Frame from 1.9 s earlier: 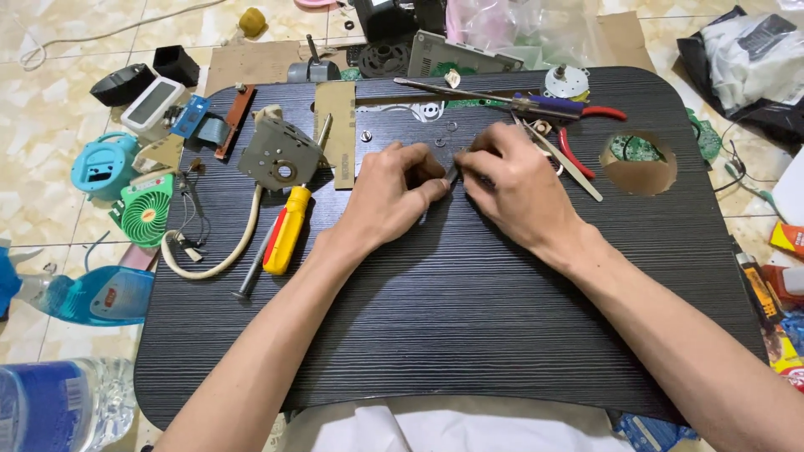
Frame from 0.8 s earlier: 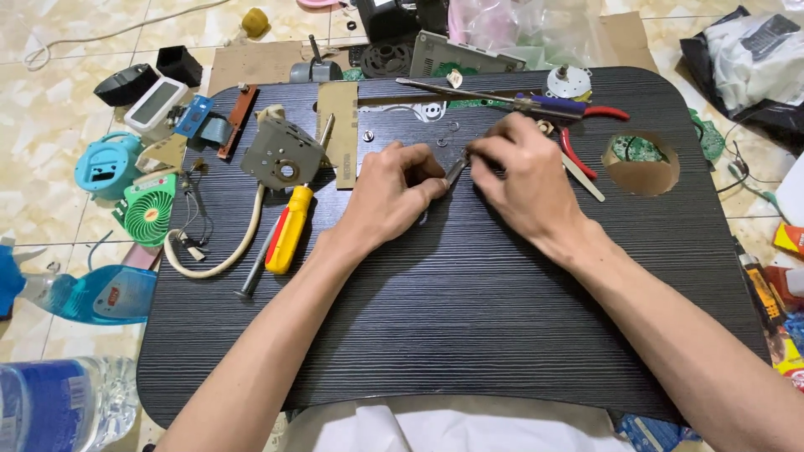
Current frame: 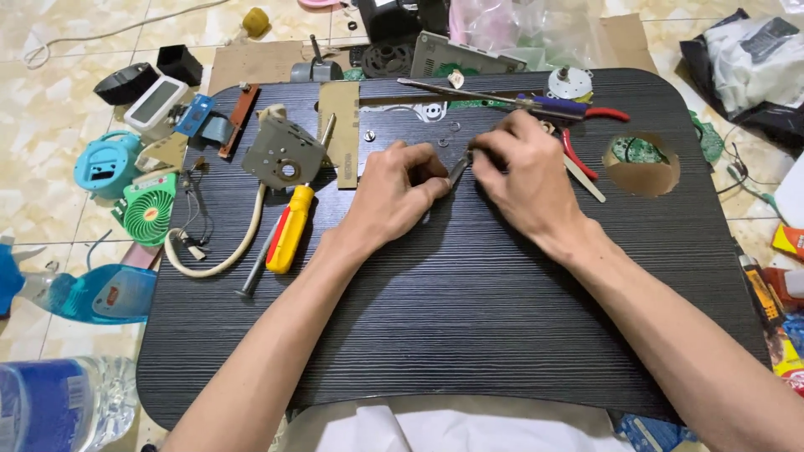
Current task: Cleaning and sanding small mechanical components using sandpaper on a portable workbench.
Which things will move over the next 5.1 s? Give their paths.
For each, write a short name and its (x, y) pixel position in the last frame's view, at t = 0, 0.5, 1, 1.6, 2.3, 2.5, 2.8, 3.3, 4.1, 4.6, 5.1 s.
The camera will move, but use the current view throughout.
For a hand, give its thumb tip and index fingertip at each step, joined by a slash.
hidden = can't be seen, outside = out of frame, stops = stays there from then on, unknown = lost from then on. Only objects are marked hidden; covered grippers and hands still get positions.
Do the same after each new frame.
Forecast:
small curved metal link: (455, 173) (454, 174) (456, 172) (456, 172) (446, 165) (447, 160) (449, 151) (453, 149) (459, 150) stops
small dark piece of sandpaper: (475, 153) (468, 160) (476, 151) (474, 154) (463, 164) (463, 162) (467, 159) (491, 155) (488, 152) (490, 152) (496, 148)
left hand: (439, 188)/(443, 183) (439, 189)/(444, 183) (442, 187)/(444, 181) (441, 185)/(446, 179) (431, 168)/(437, 162) (432, 151)/(434, 147) (447, 140)/(436, 127) (438, 138)/(427, 128) (446, 143)/(437, 135) (449, 145)/(439, 139) (451, 154)/(439, 146)
right hand: (477, 155)/(477, 147) (469, 164)/(469, 155) (480, 154)/(478, 150) (479, 159)/(476, 153) (465, 168)/(463, 161) (465, 164)/(464, 159) (468, 162)/(466, 154) (478, 153)/(476, 144) (477, 151)/(478, 146) (481, 152)/(480, 145) (484, 143)/(482, 138)

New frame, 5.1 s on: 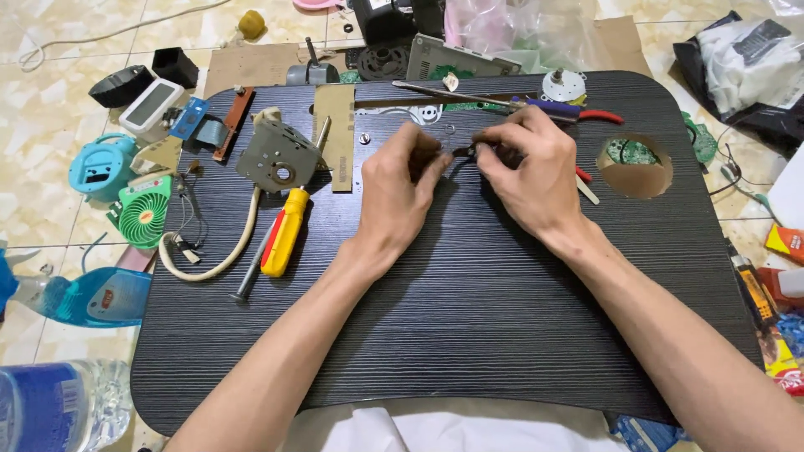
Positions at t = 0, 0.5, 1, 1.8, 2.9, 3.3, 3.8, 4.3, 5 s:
small curved metal link: (460, 152) (456, 163) (454, 164) (453, 169) (456, 161) (457, 160) (455, 164) (457, 164) (454, 170)
small dark piece of sandpaper: (494, 151) (493, 153) (470, 155) (468, 161) (460, 180) (461, 180) (472, 155) (479, 148) (464, 162)
left hand: (449, 157)/(436, 149) (441, 180)/(432, 176) (448, 182)/(435, 181) (445, 178)/(438, 178) (445, 179)/(435, 180) (443, 178)/(435, 180) (443, 182)/(435, 183) (443, 186)/(435, 188) (445, 190)/(432, 187)
right hand: (481, 146)/(479, 141) (480, 150)/(478, 142) (470, 154)/(466, 148) (466, 164)/(469, 159) (452, 179)/(453, 176) (454, 181)/(456, 176) (474, 157)/(469, 152) (479, 146)/(476, 140) (466, 164)/(459, 157)

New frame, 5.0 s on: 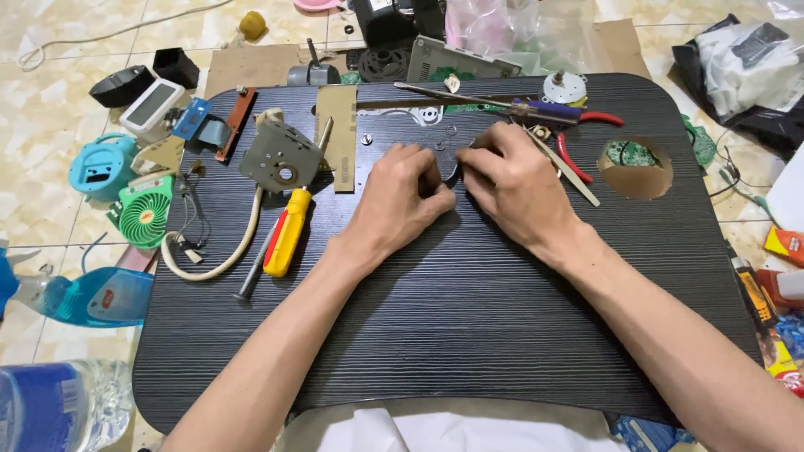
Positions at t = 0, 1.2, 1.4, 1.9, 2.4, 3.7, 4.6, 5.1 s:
small dark piece of sandpaper: (464, 163) (467, 162) (464, 163) (467, 162) (476, 160) (463, 176) stops
left hand: (444, 191)/(432, 188) (446, 193)/(433, 190) (445, 191)/(436, 190) (445, 192)/(435, 188) (458, 190)/(438, 188) (459, 196)/(432, 187) stops
right hand: (466, 165)/(458, 158) (471, 166)/(466, 160) (466, 168)/(460, 160) (469, 166)/(463, 161) (474, 164)/(473, 158) (471, 176)/(462, 169) (465, 171)/(455, 172) (470, 177)/(459, 176)

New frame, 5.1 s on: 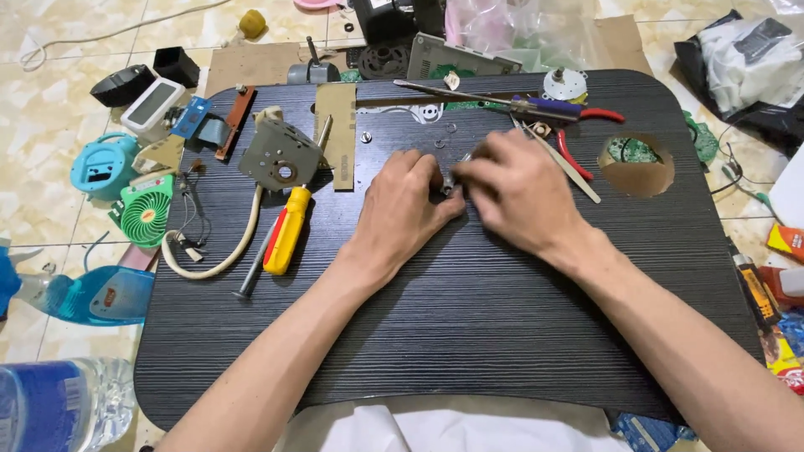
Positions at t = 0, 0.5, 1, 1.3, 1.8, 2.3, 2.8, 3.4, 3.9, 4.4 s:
small curved metal link: (451, 182) (454, 178) (452, 180) (452, 181) (456, 176) (466, 165) (458, 164) stops
small dark piece of sandpaper: (462, 180) (469, 169) (468, 172) (467, 173) (471, 164) (486, 155) (480, 156) (474, 172) (473, 171) (481, 162)
left hand: (463, 198)/(432, 187) (463, 197)/(435, 188) (463, 202)/(433, 188) (465, 202)/(435, 190) (463, 192)/(435, 176) (456, 172)/(441, 164) (449, 177)/(437, 174) stops
right hand: (470, 175)/(459, 174) (480, 164)/(470, 163) (478, 170)/(467, 171) (476, 172)/(465, 172) (480, 164)/(472, 162) (483, 157)/(479, 148) (479, 158)/(475, 151) (460, 168)/(469, 165) (464, 171)/(467, 165) (473, 162)/(473, 158)

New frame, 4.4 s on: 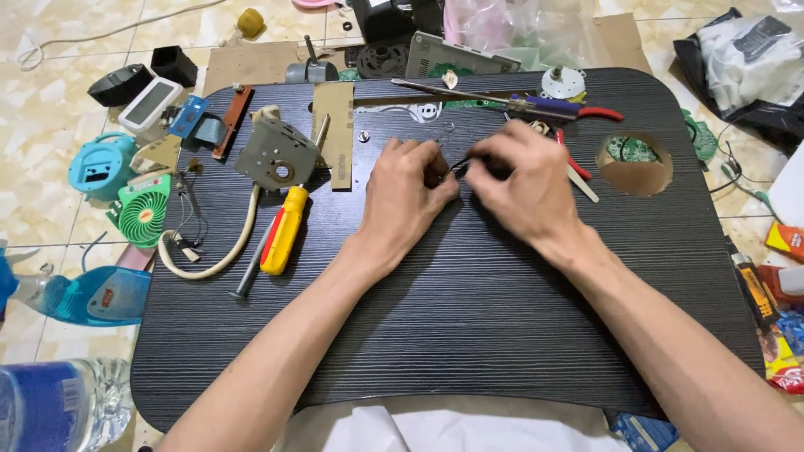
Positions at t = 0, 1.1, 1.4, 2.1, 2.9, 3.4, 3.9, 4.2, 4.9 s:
small dark piece of sandpaper: (480, 161) (471, 167) (471, 165) (478, 158) (458, 174) (477, 157) (477, 158) (461, 173) (472, 159)
right hand: (472, 161)/(473, 156) (468, 167)/(463, 162) (469, 167)/(464, 163) (479, 160)/(472, 156) (461, 174)/(450, 168) (482, 158)/(470, 154) (480, 161)/(471, 157) (464, 175)/(457, 170) (476, 164)/(466, 158)

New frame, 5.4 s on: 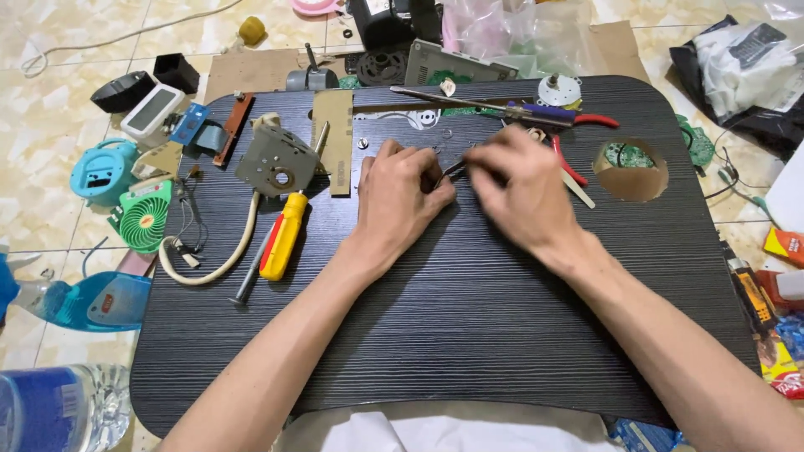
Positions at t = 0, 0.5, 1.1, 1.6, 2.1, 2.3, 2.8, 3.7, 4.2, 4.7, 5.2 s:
small curved metal link: (454, 168) (450, 175) (456, 168) (455, 168) (454, 167) (457, 167) (449, 171) (456, 153) stops
small dark piece of sandpaper: (474, 162) (477, 164) (472, 162) (457, 178) (470, 164) (473, 162) (460, 176) (480, 150) (467, 159) (476, 152) (470, 158)
left hand: (447, 182)/(435, 184) (435, 192)/(423, 192) (446, 179)/(442, 176) (444, 176)/(442, 173) (447, 174)/(442, 170) (447, 174)/(442, 170) (444, 175)/(438, 172) (449, 166)/(446, 158) (443, 156)/(456, 159) stops
right hand: (476, 168)/(467, 161) (477, 165)/(471, 160) (473, 164)/(469, 159) (455, 183)/(453, 174) (471, 165)/(469, 161) (474, 165)/(471, 160) (459, 182)/(456, 173) (482, 152)/(472, 142) (469, 163)/(461, 154) (479, 155)/(473, 148) (473, 161)/(467, 154)

